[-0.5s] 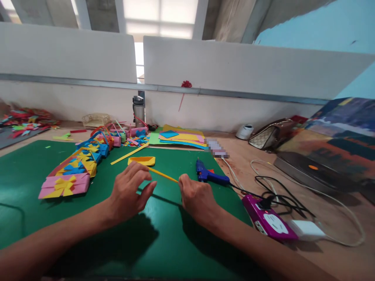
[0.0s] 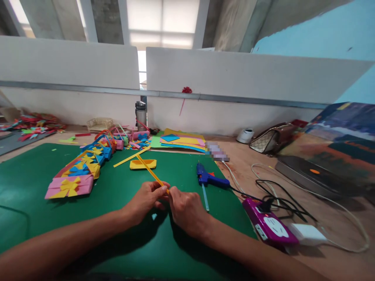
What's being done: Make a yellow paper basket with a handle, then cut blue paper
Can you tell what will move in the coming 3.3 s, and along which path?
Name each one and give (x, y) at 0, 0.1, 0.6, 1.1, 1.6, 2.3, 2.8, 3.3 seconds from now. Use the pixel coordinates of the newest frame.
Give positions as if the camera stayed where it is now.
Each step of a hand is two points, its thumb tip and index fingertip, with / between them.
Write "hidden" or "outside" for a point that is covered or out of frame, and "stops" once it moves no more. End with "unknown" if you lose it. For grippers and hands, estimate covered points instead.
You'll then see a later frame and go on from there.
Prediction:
folded yellow paper strip: (154, 176) (156, 177) (163, 192) (170, 187) (162, 192) (152, 189) (151, 189) (152, 192)
blue hot glue gun: (206, 177) (206, 177) (206, 177) (206, 177) (206, 177) (203, 176) (198, 169) (200, 179)
left hand: (170, 185)/(170, 186) (170, 185)/(169, 185) (166, 192)/(170, 184) unknown
right hand: (171, 196)/(171, 199) (171, 197)/(171, 200) (168, 200)/(169, 193) (168, 203)/(166, 199) (186, 192)/(188, 190) (220, 182)/(208, 173) (196, 182)/(194, 181) (194, 191)/(192, 192)

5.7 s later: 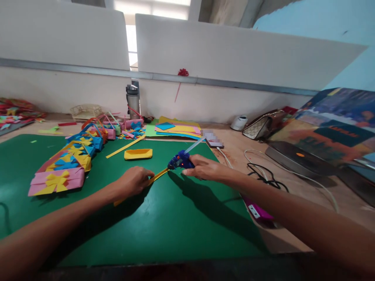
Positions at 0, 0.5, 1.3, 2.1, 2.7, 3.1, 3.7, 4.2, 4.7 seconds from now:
folded yellow paper strip: (145, 185) (147, 183) (146, 184) (143, 186) (141, 187) (142, 187) (149, 179) (150, 180) (154, 178)
blue hot glue gun: (182, 160) (185, 159) (179, 162) (168, 168) (161, 175) (168, 171) (193, 153) (193, 161) (196, 162)
left hand: (150, 179)/(152, 183) (151, 179)/(154, 181) (152, 178)/(154, 181) (144, 180)/(151, 179) (144, 179)/(154, 167) (142, 179)/(154, 169) (142, 178)/(148, 178) (145, 183)/(147, 186) (147, 183)/(154, 179)
right hand: (185, 171)/(197, 169) (188, 169)/(198, 169) (181, 173)/(187, 173) (172, 180)/(175, 177) (166, 189)/(171, 187) (172, 185)/(178, 182) (205, 155)/(197, 142) (206, 166)/(191, 154) (167, 179)/(160, 174)

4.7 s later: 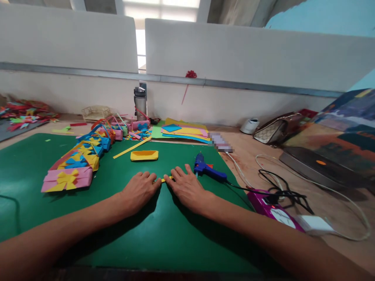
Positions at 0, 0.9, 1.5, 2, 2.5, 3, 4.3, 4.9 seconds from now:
left hand: (152, 187)/(159, 182) (146, 191)/(149, 191) (145, 194)/(148, 193) (146, 194)/(149, 192) (146, 195)/(149, 192) (143, 194)/(148, 192) (157, 178)/(163, 180) (145, 190)/(144, 192)
right hand: (172, 183)/(166, 178) (181, 183)/(179, 182) (182, 182)/(179, 179) (177, 182)/(173, 175) (164, 189)/(158, 182) (181, 181)/(179, 179) (176, 175)/(174, 176) (177, 176)/(175, 176)

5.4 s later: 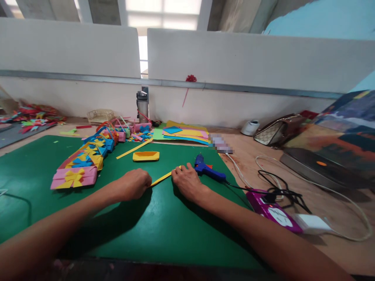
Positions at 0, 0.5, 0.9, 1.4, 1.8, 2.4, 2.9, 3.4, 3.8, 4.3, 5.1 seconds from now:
blue hot glue gun: (203, 168) (203, 168) (203, 168) (203, 168) (201, 166) (192, 175) (175, 181) (176, 175) (174, 176) (166, 182) (166, 187)
left hand: (143, 185)/(144, 193) (145, 191)/(147, 191) (146, 186)/(148, 191) (144, 184)/(145, 190) (148, 183)/(149, 187) (149, 185)/(149, 188) (148, 186)/(149, 189) stops
right hand: (178, 175)/(176, 176) (179, 176)/(176, 176) (179, 176)/(176, 176) (201, 168)/(198, 166) (211, 171)/(204, 162) (189, 186)/(192, 187) (177, 197)/(180, 195) (177, 188)/(182, 187) (175, 190)/(181, 189) (170, 197)/(178, 195) (168, 202)/(175, 199)

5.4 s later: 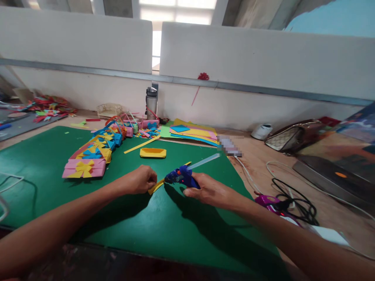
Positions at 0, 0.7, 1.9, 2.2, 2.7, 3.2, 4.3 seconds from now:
blue hot glue gun: (183, 177) (185, 176) (204, 164) (208, 168) stops
left hand: (151, 184)/(154, 189) (150, 185)/(154, 190) (148, 183)/(159, 183) (150, 184)/(160, 183) (143, 173)/(157, 171) (153, 179)/(169, 179) (138, 186)/(151, 182)
right hand: (183, 191)/(192, 191) (188, 190)/(191, 189) (222, 172)/(208, 158) (189, 183)/(179, 175) (179, 180)/(173, 176) stops

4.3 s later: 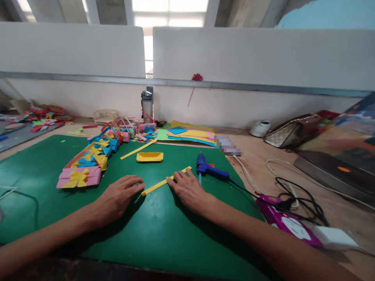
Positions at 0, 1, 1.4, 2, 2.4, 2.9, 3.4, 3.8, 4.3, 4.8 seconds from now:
folded yellow paper strip: (167, 180) (167, 182) (171, 180) (177, 177) (176, 177) (173, 175) (161, 168) (179, 151) (189, 152) (195, 153)
left hand: (134, 192)/(148, 187) (147, 224)/(149, 200) (154, 192)/(158, 193) (172, 175)/(169, 181) (171, 180)/(170, 182) (165, 177)/(168, 180) (180, 182)/(184, 182) (187, 176)/(187, 181) (190, 175)/(185, 186) (188, 179)/(182, 186)
right hand: (176, 185)/(168, 178) (187, 181)/(187, 181) (188, 177)/(189, 177) (186, 179)/(187, 177) (187, 178)/(187, 177) (185, 178)/(185, 178) (186, 175)/(183, 176) (183, 166)/(183, 173) (183, 164)/(180, 169) (187, 159)/(186, 165)

